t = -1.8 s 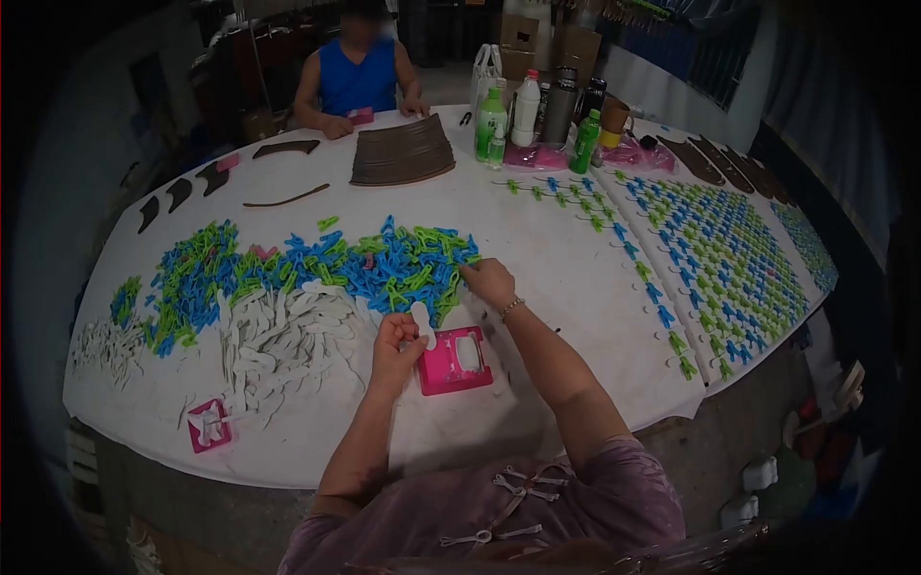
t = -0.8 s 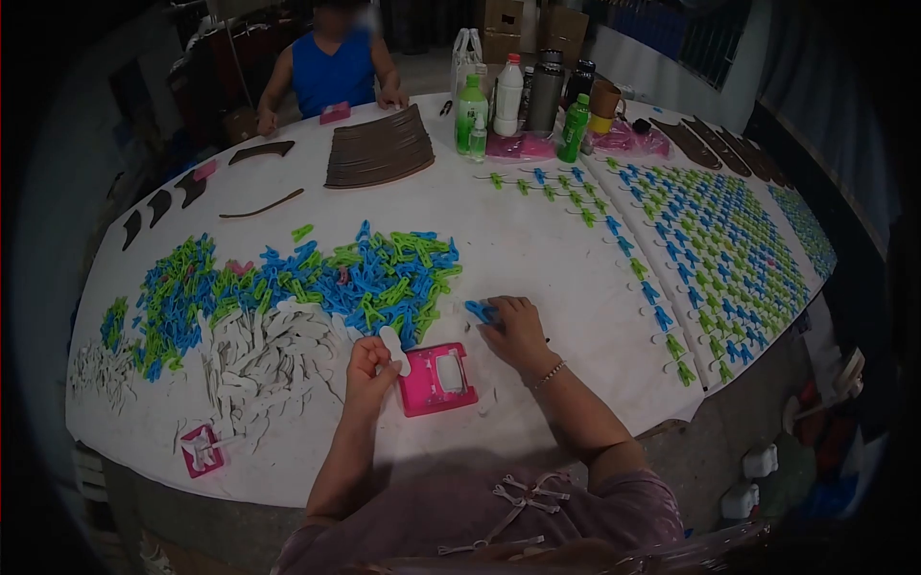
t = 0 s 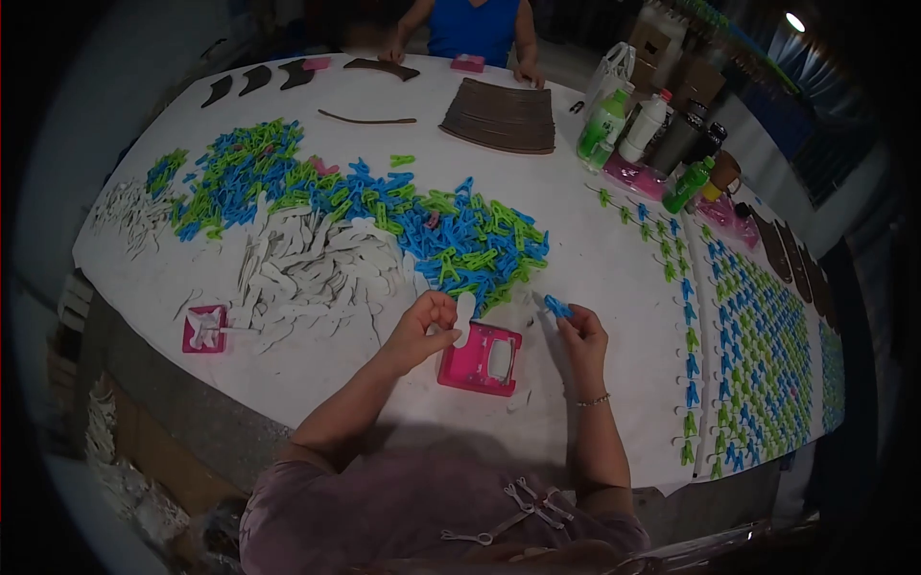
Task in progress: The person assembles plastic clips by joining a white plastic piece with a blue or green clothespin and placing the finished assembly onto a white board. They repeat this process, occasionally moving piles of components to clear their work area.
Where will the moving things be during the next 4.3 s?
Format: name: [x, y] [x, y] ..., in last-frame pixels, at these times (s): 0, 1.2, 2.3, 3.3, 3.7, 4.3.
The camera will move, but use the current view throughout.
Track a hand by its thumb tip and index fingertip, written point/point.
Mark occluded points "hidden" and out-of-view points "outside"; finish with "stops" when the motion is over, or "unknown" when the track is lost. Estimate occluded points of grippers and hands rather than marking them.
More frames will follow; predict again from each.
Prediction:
blue clothespin: [557, 308] [489, 340] [647, 250] stops
left hand: [457, 337]/[451, 310] [460, 348]/[459, 319] [433, 295]/[430, 290] [435, 297]/[432, 293] [433, 305]/[428, 295] [421, 311]/[421, 299]
right hand: [558, 323]/[566, 310] [500, 356]/[506, 332] [650, 254]/[644, 255] [629, 260]/[627, 266] [566, 310]/[562, 315] [551, 326]/[549, 329]

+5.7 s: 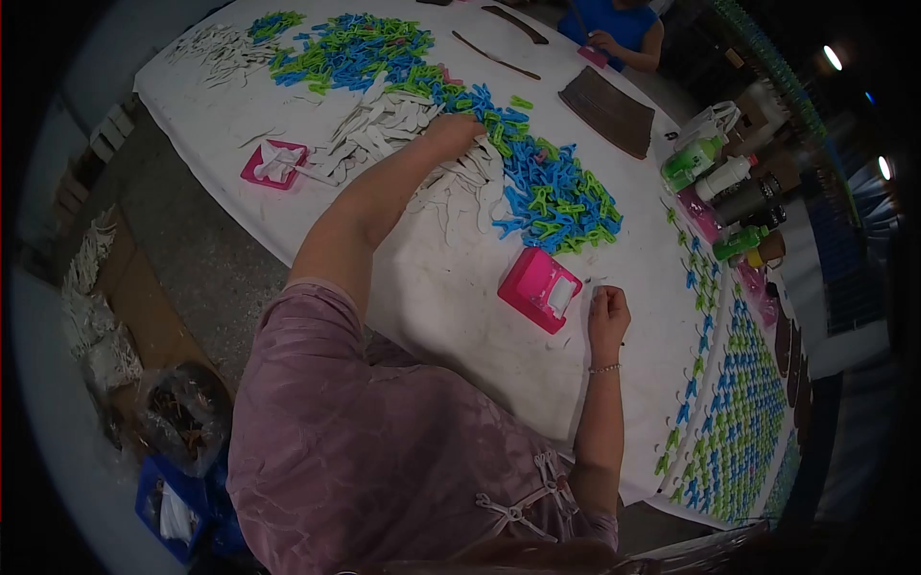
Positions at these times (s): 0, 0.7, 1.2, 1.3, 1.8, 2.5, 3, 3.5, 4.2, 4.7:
white plastic piece: hidden [563, 240] [566, 283] [564, 281] [572, 292] [595, 290] [585, 283] [567, 286] [591, 298] [583, 262]
left hand: [474, 137]/[482, 132] [552, 221]/[554, 218] [561, 262]/[567, 258] [560, 263]/[565, 258] [552, 280]/[553, 274] [569, 291]/[569, 287] [573, 285]/[578, 272] [553, 280]/[565, 266] [566, 296]/[579, 284] [568, 276]/[573, 253]
right hand: [601, 289]/[597, 292] [581, 267]/[581, 255] [572, 292]/[576, 283] [569, 291]/[572, 284] [581, 306]/[582, 297] [605, 296]/[609, 281] [574, 292]/[587, 273] [573, 302]/[581, 287] [603, 313]/[613, 294] [604, 265]/[604, 265]

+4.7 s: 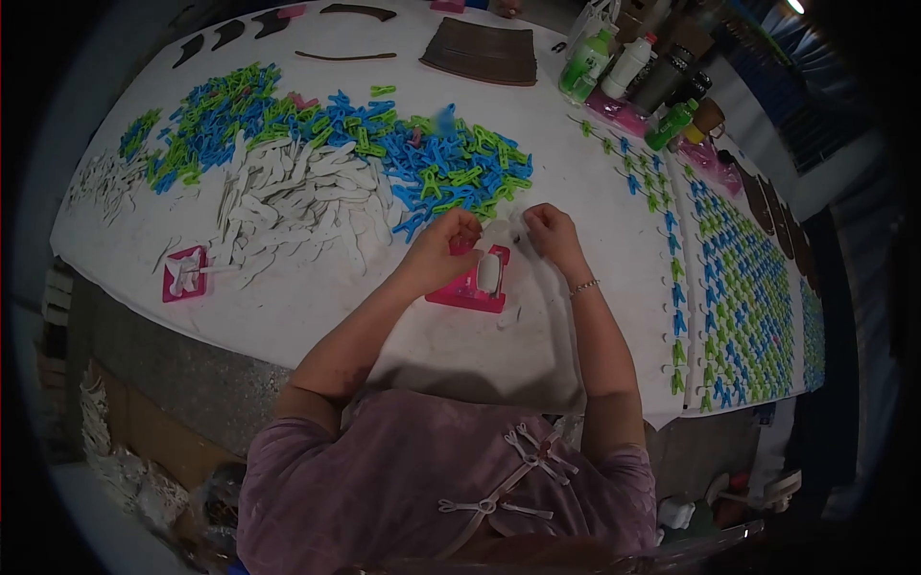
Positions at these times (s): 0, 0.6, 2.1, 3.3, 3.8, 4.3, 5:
white plastic piece: [491, 234] [461, 222] [582, 162] hidden hidden hidden hidden
green clothespin: hidden [531, 197] [594, 170] [610, 165] stops
white plastic piece: hidden hidden hidden hidden hidden [373, 162] [483, 248]
left hand: [481, 256]/[476, 231] [456, 247]/[453, 220] [428, 205]/[424, 198] [427, 204]/[422, 196] [365, 169]/[360, 163] [364, 145]/[361, 148] [469, 235]/[472, 227]
right hand: [526, 217]/[528, 215] [546, 210]/[548, 212] [598, 176]/[593, 178] [596, 165]/[590, 170] [544, 239]/[543, 237] [546, 239]/[544, 236] [500, 265]/[499, 254]

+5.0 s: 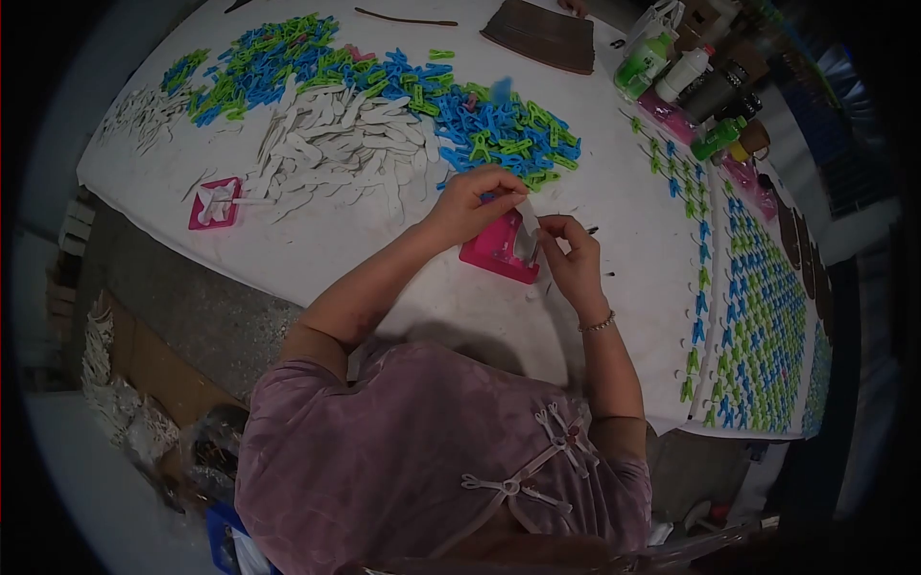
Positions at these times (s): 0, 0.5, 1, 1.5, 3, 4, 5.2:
white plastic piece: [527, 214] [517, 224] [536, 239] [556, 230] [536, 237] [517, 199] [515, 202]
green clothespin: hidden hidden hidden hidden hidden [537, 180] [533, 214]
left hand: [516, 198]/[521, 191] [500, 214]/[502, 209] [509, 231]/[509, 224] [530, 237]/[527, 232] [514, 234]/[520, 220] [509, 220]/[504, 195] [509, 224]/[510, 194]

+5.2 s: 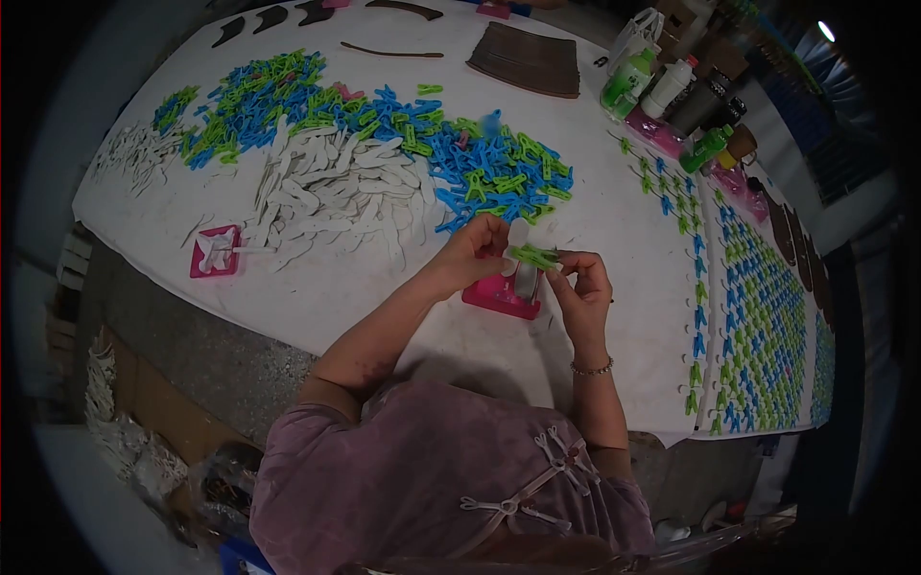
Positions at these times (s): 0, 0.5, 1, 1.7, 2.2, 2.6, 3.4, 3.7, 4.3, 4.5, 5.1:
white plastic piece: [514, 244] [589, 177] [612, 156] hidden hidden hidden hidden hidden hidden hidden hidden
green clothespin: [532, 257] [599, 186] [621, 163] stops
white plastic piece: hidden hidden hidden hidden hidden hidden hidden [457, 212] [528, 264] [521, 268] [540, 281]
left hand: [509, 267]/[508, 237] [479, 223]/[475, 205] [468, 212]/[465, 204] [469, 212]/[466, 204] [463, 214]/[464, 204] [432, 199]/[433, 186] [415, 224]/[405, 215] [449, 214]/[449, 207] [520, 255]/[519, 247] [516, 256]/[517, 251] [511, 273]/[513, 267]
right hand: [548, 273]/[561, 260] [611, 203]/[608, 205] [625, 164]/[621, 168] [627, 162]/[621, 164] [579, 210]/[578, 209] [565, 256]/[561, 255] [559, 257]/[556, 259] [571, 257]/[570, 249] [542, 275]/[542, 265] [532, 277]/[533, 267] [551, 287]/[551, 280]

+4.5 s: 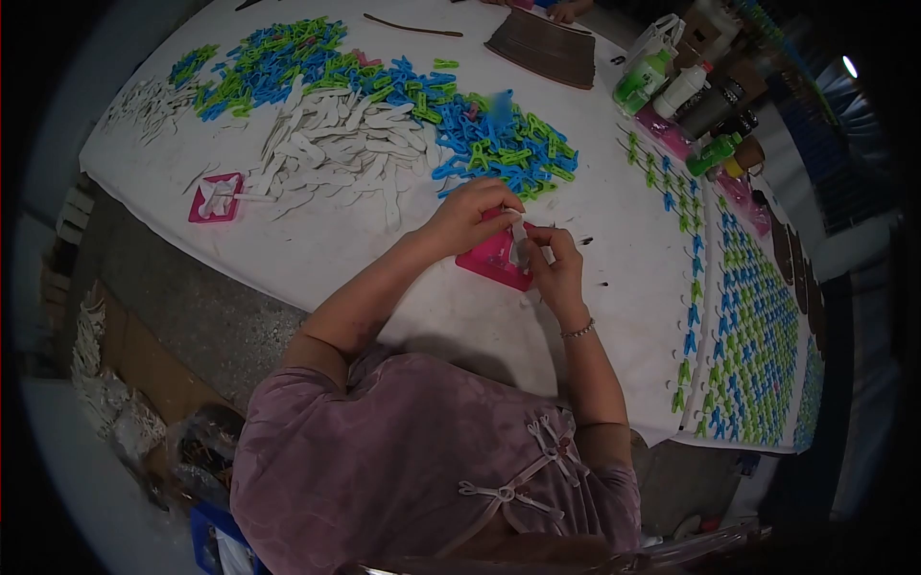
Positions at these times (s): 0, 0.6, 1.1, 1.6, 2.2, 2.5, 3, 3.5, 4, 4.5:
white plastic piece: [518, 233] [536, 249] [548, 243] [545, 233] [528, 229] [531, 245] [546, 243] [523, 197] [503, 183] [512, 196]
blue clothespin: hidden hidden hidden hidden hidden hidden hidden hidden [548, 176] [560, 204]
left hand: [514, 219]/[515, 213] [507, 238]/[510, 232] [519, 243]/[520, 237] [524, 244]/[523, 236] [516, 230]/[520, 214] [512, 239]/[513, 226] [521, 246]/[527, 232] [514, 219]/[511, 194] [496, 208]/[493, 177] [503, 218]/[509, 189]
right hand: [528, 245]/[530, 235] [546, 257]/[547, 250] [565, 251]/[567, 234] [535, 247]/[546, 216] [526, 247]/[533, 226] [540, 258]/[546, 240] [561, 255]/[566, 230] [564, 224]/[564, 204] [556, 184]/[552, 176] [569, 219]/[577, 203]

